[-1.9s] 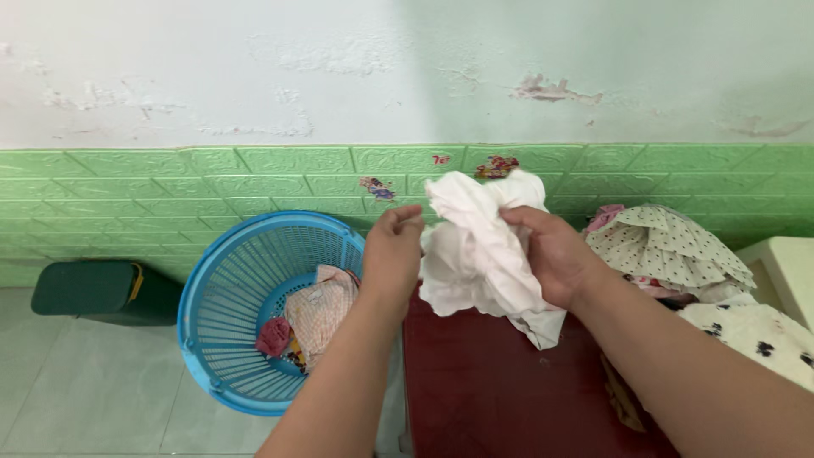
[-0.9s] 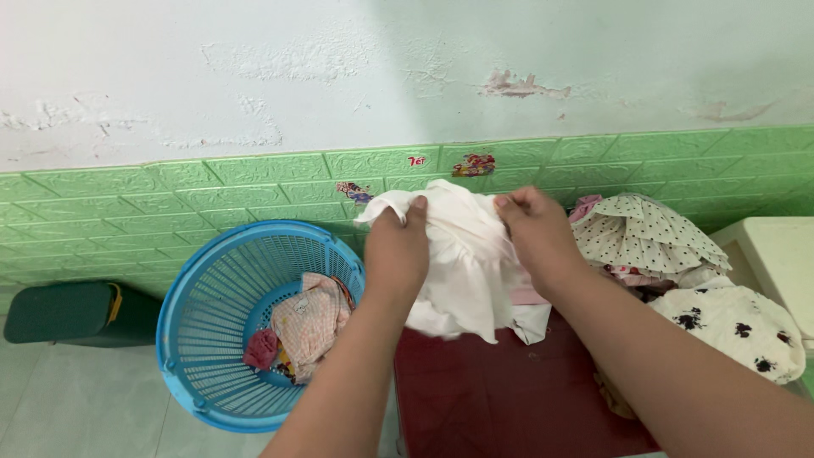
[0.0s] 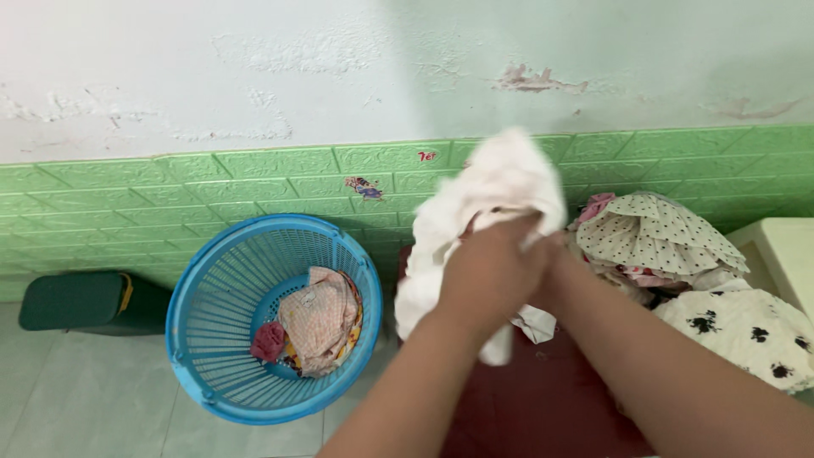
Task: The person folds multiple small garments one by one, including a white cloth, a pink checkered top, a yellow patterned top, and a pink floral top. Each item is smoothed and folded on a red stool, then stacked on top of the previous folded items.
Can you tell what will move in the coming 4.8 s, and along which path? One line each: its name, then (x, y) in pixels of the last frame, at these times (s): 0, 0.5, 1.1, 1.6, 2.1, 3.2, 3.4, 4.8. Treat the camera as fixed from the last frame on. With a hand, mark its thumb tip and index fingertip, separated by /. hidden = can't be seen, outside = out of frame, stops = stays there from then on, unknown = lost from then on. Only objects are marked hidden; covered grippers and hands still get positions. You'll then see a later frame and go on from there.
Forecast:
white ruffled garment: (481, 204) (519, 273) (489, 280) (490, 300) (474, 276) (487, 246) (483, 237) (479, 306)
left hand: (553, 239)/(536, 219) (490, 271)/(485, 226) (495, 236)/(483, 215) (469, 270)/(452, 245) (431, 248)/(404, 245) (427, 231)/(433, 209) (433, 281)/(453, 255) (424, 343)/(412, 326)
right hand: (478, 227)/(470, 218) (468, 234)/(455, 224) (565, 258)/(553, 245) (499, 254)/(502, 241) (526, 244)/(542, 239) (566, 231)/(556, 218) (569, 270)/(563, 250) (525, 340)/(524, 319)

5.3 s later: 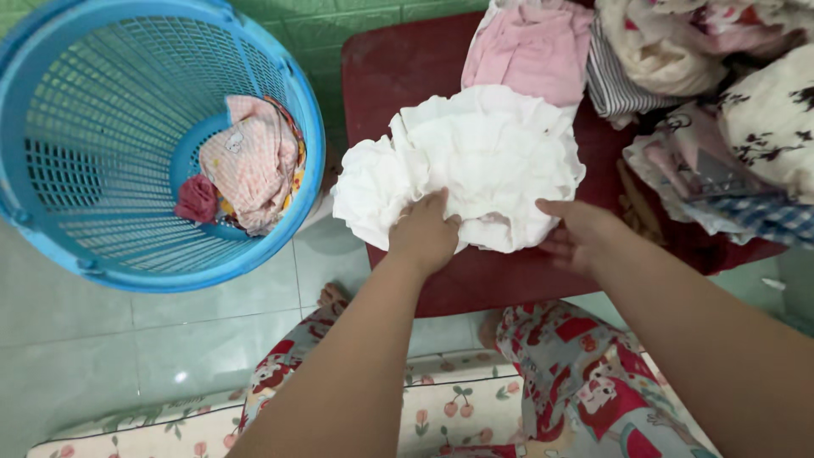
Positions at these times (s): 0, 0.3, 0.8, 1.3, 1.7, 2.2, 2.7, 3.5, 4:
white ruffled garment: (464, 168) (441, 171) (418, 160) (417, 174) (466, 135) (779, 84) outside (774, 144) (764, 142)
left hand: (457, 219)/(442, 188) (442, 232)/(448, 212) (353, 189)/(355, 200) (386, 187)/(384, 190) (434, 105)/(446, 120) outside outside outside (809, 222)/outside
right hand: (538, 206)/(543, 216) (491, 186)/(506, 166) (394, 241)/(376, 224) (436, 185)/(445, 197) (517, 113)/(478, 136) outside outside outside (799, 198)/outside

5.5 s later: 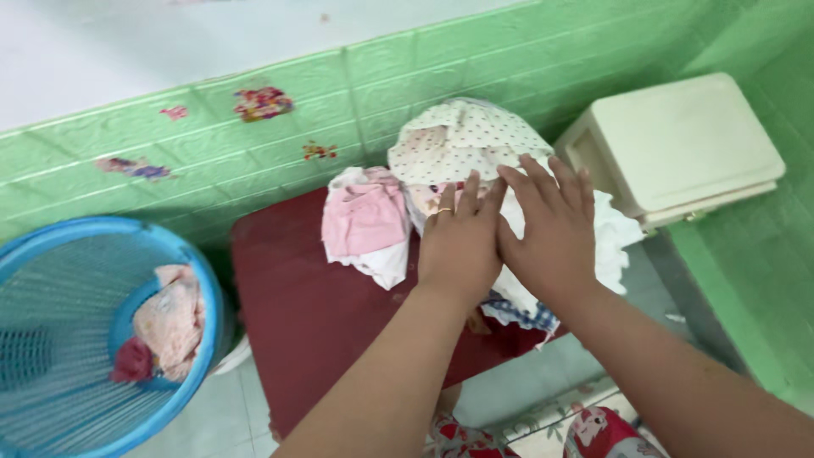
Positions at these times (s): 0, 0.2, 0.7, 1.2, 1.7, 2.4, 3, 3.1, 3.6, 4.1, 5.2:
pink checkered top: (170, 321) (170, 321) (170, 321) (170, 321) (170, 321) (120, 315) outside outside outside (6, 318) (142, 280)
left hand: (487, 233)/(497, 177) (427, 244)/(420, 187) (207, 321)/(183, 275) (109, 386)/(87, 358) (147, 352)/(128, 338) (136, 359)/(107, 343) outside outside outside outside outside
right hand: (499, 218)/(506, 170) (425, 227)/(421, 176) (196, 319)/(164, 277) (92, 382)/(71, 356) (144, 343)/(162, 319) (92, 344)/(107, 345) outside outside outside outside (81, 182)/(106, 215)

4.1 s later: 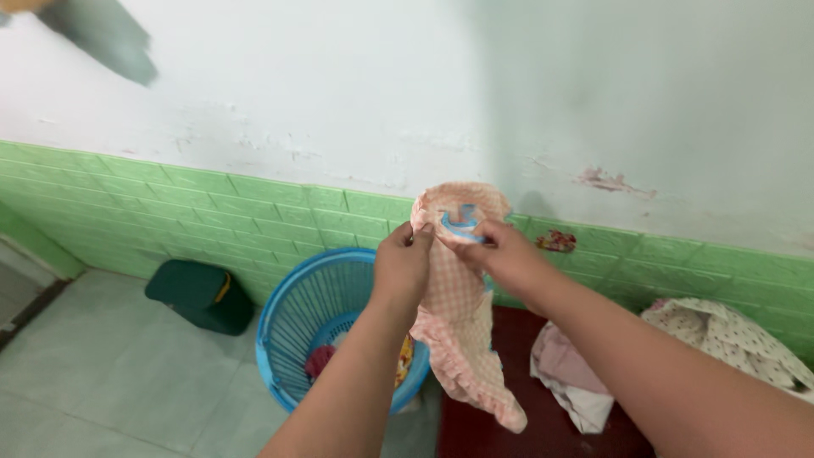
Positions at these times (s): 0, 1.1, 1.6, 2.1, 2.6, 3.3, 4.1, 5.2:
pink checkered top: (458, 299) (526, 319) (514, 327) (527, 287) (555, 275) (548, 293) (534, 382) (527, 378)
left hand: (430, 225)/(434, 245) (508, 256)/(515, 249) (492, 253)/(498, 258) (485, 220)/(464, 218) (514, 204)/(481, 198) (499, 224)/(479, 231) (495, 427)/(480, 415) (517, 438)/(516, 408)
right hand: (461, 249)/(462, 249) (561, 260)/(532, 275) (574, 269)/(560, 251) (653, 217)/(657, 217) (705, 191)/(717, 192) (667, 219)/(674, 213) (610, 450)/outside (572, 411)/(570, 395)

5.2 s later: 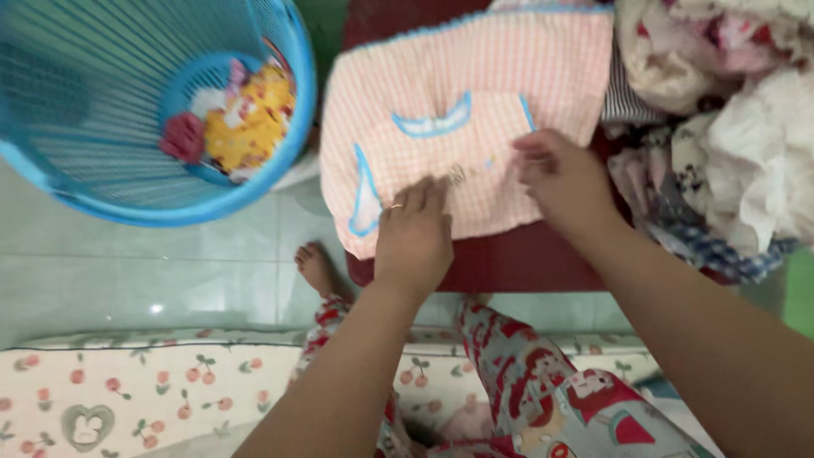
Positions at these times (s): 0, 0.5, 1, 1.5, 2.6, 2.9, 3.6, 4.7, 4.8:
pink checkered top: (458, 134) (457, 143) (424, 143) (383, 166) (445, 197) (437, 185) (422, 125) (433, 122) (443, 115)
left hand: (443, 223)/(440, 183) (465, 215)/(454, 180) (468, 177)/(477, 170) (340, 211)/(341, 213) (400, 264)/(415, 208) (388, 244)/(405, 203) (376, 163)/(373, 179) (414, 121)/(414, 109) (415, 112)/(422, 103)
right hand: (524, 166)/(521, 144) (557, 148)/(563, 148) (510, 166)/(478, 127) (406, 227)/(385, 215) (505, 225)/(508, 238) (494, 225)/(490, 227) (497, 95)/(509, 101) (501, 122)/(502, 142) (527, 113)/(491, 142)

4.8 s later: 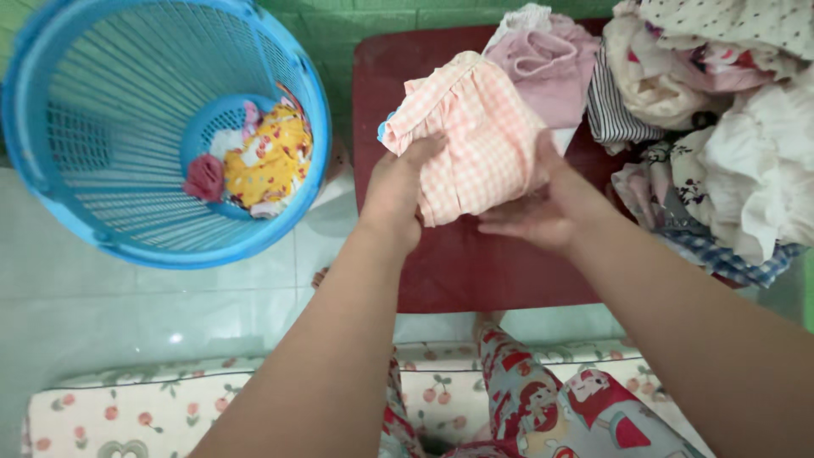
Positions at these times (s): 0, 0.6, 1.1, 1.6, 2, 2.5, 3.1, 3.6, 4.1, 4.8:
pink checkered top: (464, 140) (599, 114) outside outside outside outside (788, 173) (800, 178) stops
left hand: (440, 140)/(444, 130) (527, 108)/(511, 78) outside outside outside outside/(808, 139) (809, 213)/(783, 137) outside outside (437, 132)/(414, 40)
right hand: (545, 133)/(509, 160) (712, 117)/(677, 97) outside outside outside outside (805, 181)/outside outside outside (439, 100)/(437, 20)

